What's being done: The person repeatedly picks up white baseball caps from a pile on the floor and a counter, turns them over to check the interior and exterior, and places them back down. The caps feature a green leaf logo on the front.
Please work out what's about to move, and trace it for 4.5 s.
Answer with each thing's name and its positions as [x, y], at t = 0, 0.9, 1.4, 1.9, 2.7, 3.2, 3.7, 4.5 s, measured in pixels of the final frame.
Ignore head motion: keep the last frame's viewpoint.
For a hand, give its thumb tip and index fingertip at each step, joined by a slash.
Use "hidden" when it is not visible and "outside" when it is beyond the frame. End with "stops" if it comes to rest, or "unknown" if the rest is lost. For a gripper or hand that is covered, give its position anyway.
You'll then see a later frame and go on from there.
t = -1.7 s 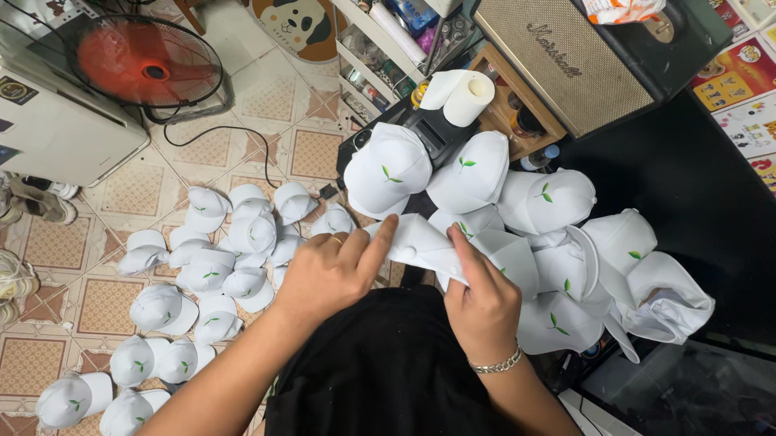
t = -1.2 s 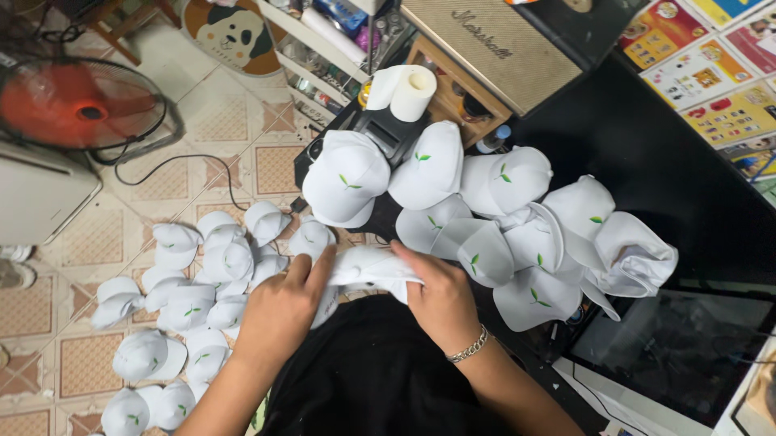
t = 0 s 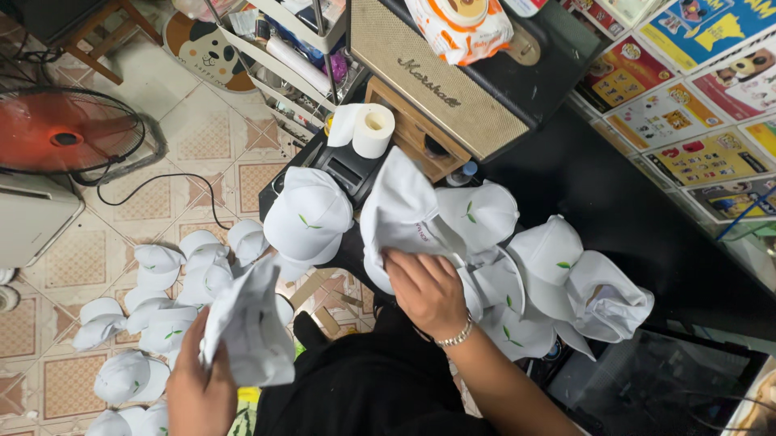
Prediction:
white baseball cap with green leaf logo: [251, 327] [278, 296] [246, 321] [210, 301] [325, 399] hidden hidden [426, 217]
white baseball cap with green leaf logo: [404, 218] [314, 298] [280, 329] [240, 346] [245, 377] [234, 373] [286, 338] [303, 279]
left hand: [219, 344]/[206, 312] [275, 329]/[259, 282] [227, 362]/[227, 303] [189, 339]/[197, 289] [198, 374]/[236, 299] [175, 357]/[218, 308] [214, 381]/[215, 351] [231, 332]/[247, 334]
right hand: [393, 269]/[391, 257] [277, 356]/[282, 341] [246, 399]/[241, 372] [277, 362]/[282, 333] [288, 327]/[291, 288] [279, 398]/[297, 335] [315, 392]/[329, 332] [433, 247]/[445, 230]

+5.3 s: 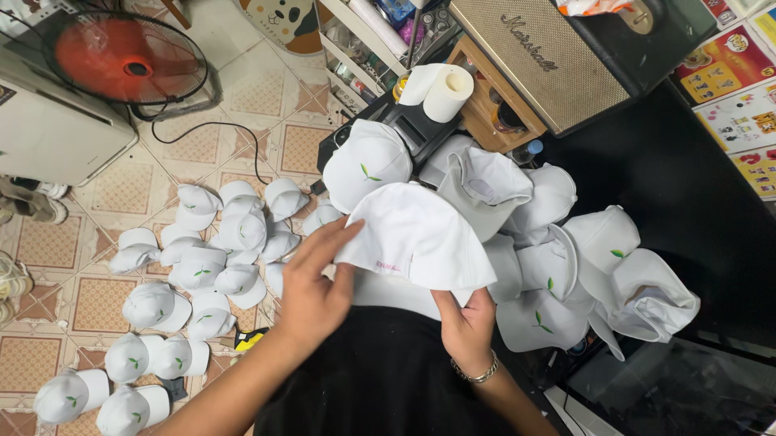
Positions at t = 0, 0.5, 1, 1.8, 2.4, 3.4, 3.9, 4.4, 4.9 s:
white baseball cap with green leaf logo: [412, 246] [400, 267] [412, 280] [393, 252] [376, 266] [393, 273] [408, 260] [408, 291] [407, 281]
left hand: [344, 261]/[354, 226] [348, 273]/[339, 236] [343, 273]/[345, 280] [364, 269]/[370, 246] [401, 277]/[389, 253] [297, 268]/[378, 255] [324, 309]/[317, 305] [389, 291]/[410, 240] [394, 261]/[384, 238]
right hand: [437, 283]/[445, 259] [444, 284]/[448, 264] [446, 286]/[475, 259] [448, 280]/[461, 249] [425, 294]/[432, 253] [439, 287]/[446, 252] [468, 276]/[477, 240] [428, 292]/[438, 241] [414, 298]/[438, 241]

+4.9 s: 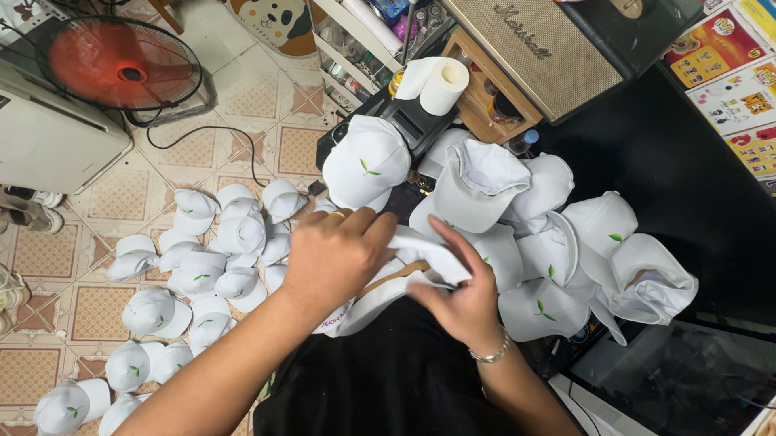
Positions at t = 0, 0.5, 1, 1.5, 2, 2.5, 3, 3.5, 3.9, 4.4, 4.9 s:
white baseball cap with green leaf logo: [406, 266] [401, 262] [395, 262] [420, 262] [371, 289] [376, 304] [373, 297] [385, 290] [393, 286] [351, 218] [351, 245]
left hand: [393, 247]/[383, 224] [346, 272]/[356, 227] [342, 254]/[347, 241] [385, 297]/[390, 271] [323, 251]/[353, 231] [331, 231]/[346, 243] [350, 215]/[356, 236] [336, 216]/[355, 222] [291, 250]/[364, 242] [340, 320]/[363, 258] [362, 312]/[378, 265]
right hand: [414, 284]/[436, 227] [434, 247]/[444, 225] [436, 269]/[449, 249] [427, 279]/[429, 266] [458, 213]/[451, 175] [458, 241]/[429, 243] [439, 247]/[410, 214] [453, 234]/[429, 232] [469, 219]/[420, 216] [443, 200]/[469, 182] [451, 186]/[469, 164]

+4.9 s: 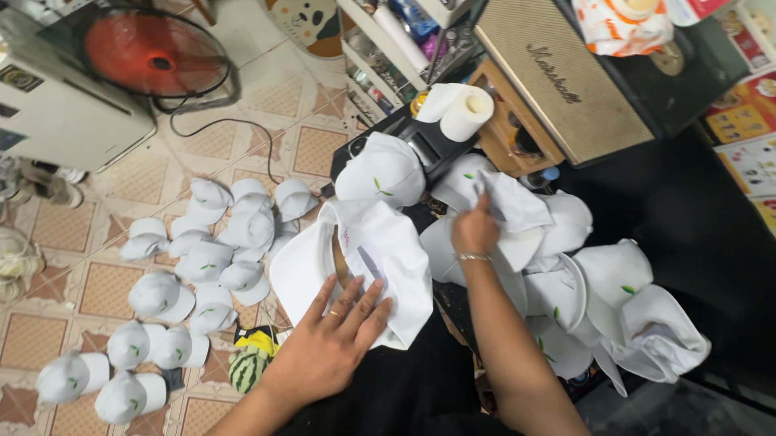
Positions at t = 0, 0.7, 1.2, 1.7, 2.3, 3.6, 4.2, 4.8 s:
white baseball cap with green leaf logo: [509, 216] [494, 263] [553, 284] [494, 300] [497, 299] hidden hidden hidden
white baseball cap with green leaf logo: [358, 272] [405, 333] [385, 316] [427, 280] [418, 289] [438, 284] [507, 263] [656, 185]
left hand: [361, 343]/[383, 297] [392, 370]/[406, 328] [351, 314]/[343, 304] [369, 355]/[394, 326] [398, 434]/[422, 378] [390, 270]/[412, 267] [475, 228]/[492, 222] [612, 152]/[625, 149]
right hand: [468, 212]/[488, 191] [492, 292]/[506, 260] [539, 329]/[571, 298] [463, 318]/[481, 269] [465, 312]/[448, 271] [503, 306]/[470, 274] [569, 292]/[521, 257] [712, 236]/[663, 201]

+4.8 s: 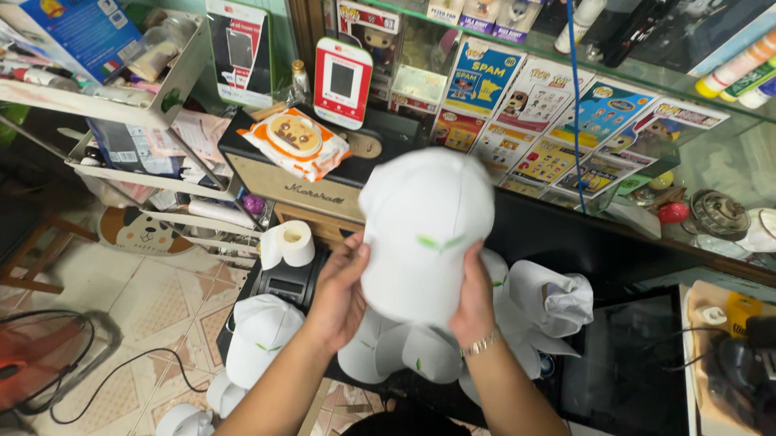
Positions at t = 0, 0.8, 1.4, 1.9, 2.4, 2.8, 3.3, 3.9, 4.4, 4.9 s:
white baseball cap with green leaf logo: [424, 233] [412, 162] [432, 169] [494, 199] [432, 144] [421, 146] [423, 155] stops
white baseball cap with green leaf logo: [262, 337] [262, 337] [262, 337] [262, 337] [278, 329] [271, 334] [316, 366] outside outside outside
left hand: [363, 247]/[377, 233] [362, 196]/[369, 194] [401, 239]/[395, 226] [262, 377]/[234, 397] [264, 361]/[261, 348] [270, 384]/[263, 363] outside/[347, 423] outside outside outside
right hand: [477, 244]/[446, 231] [452, 191]/[430, 189] [456, 233]/[446, 214] [510, 263]/[500, 244] [454, 187]/[442, 178] [467, 192]/[442, 189] [350, 384]/[342, 359] outside/[338, 427] outside/[339, 435] outside

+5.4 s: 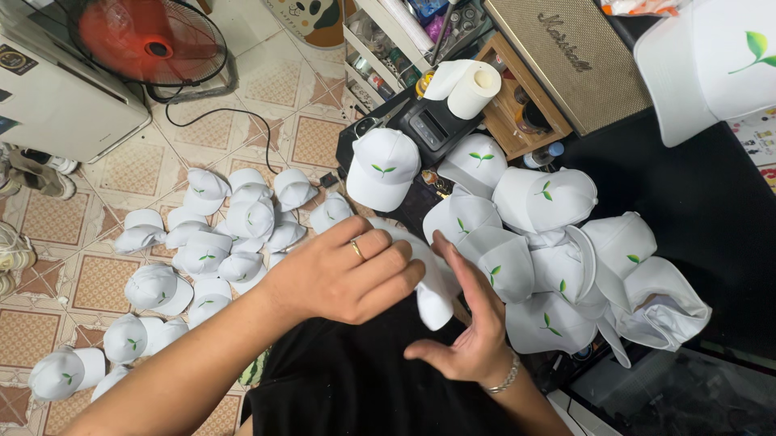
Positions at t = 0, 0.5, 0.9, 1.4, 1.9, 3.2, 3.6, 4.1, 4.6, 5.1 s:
white baseball cap with green leaf logo: [418, 272] [412, 254] [430, 252] [400, 241] [393, 234] [417, 249] [413, 259] [415, 271] [417, 263] [411, 269]
left hand: [397, 279]/[414, 259] [409, 269]/[417, 252] [387, 253]/[392, 240] [385, 265]/[392, 243] [342, 255]/[360, 214] [349, 241]/[366, 232] [385, 262]/[368, 229] [384, 276]/[387, 231] [365, 255]/[381, 221] [370, 267]/[392, 229]
right hand: [408, 311]/[445, 249] [451, 257]/[452, 259] [461, 260]/[471, 265] [439, 243]/[442, 246] [427, 254]/[445, 232] [475, 253]/[477, 220] [463, 258]/[461, 229] [447, 266]/[440, 236] [451, 259]/[442, 227] [435, 270]/[424, 236]

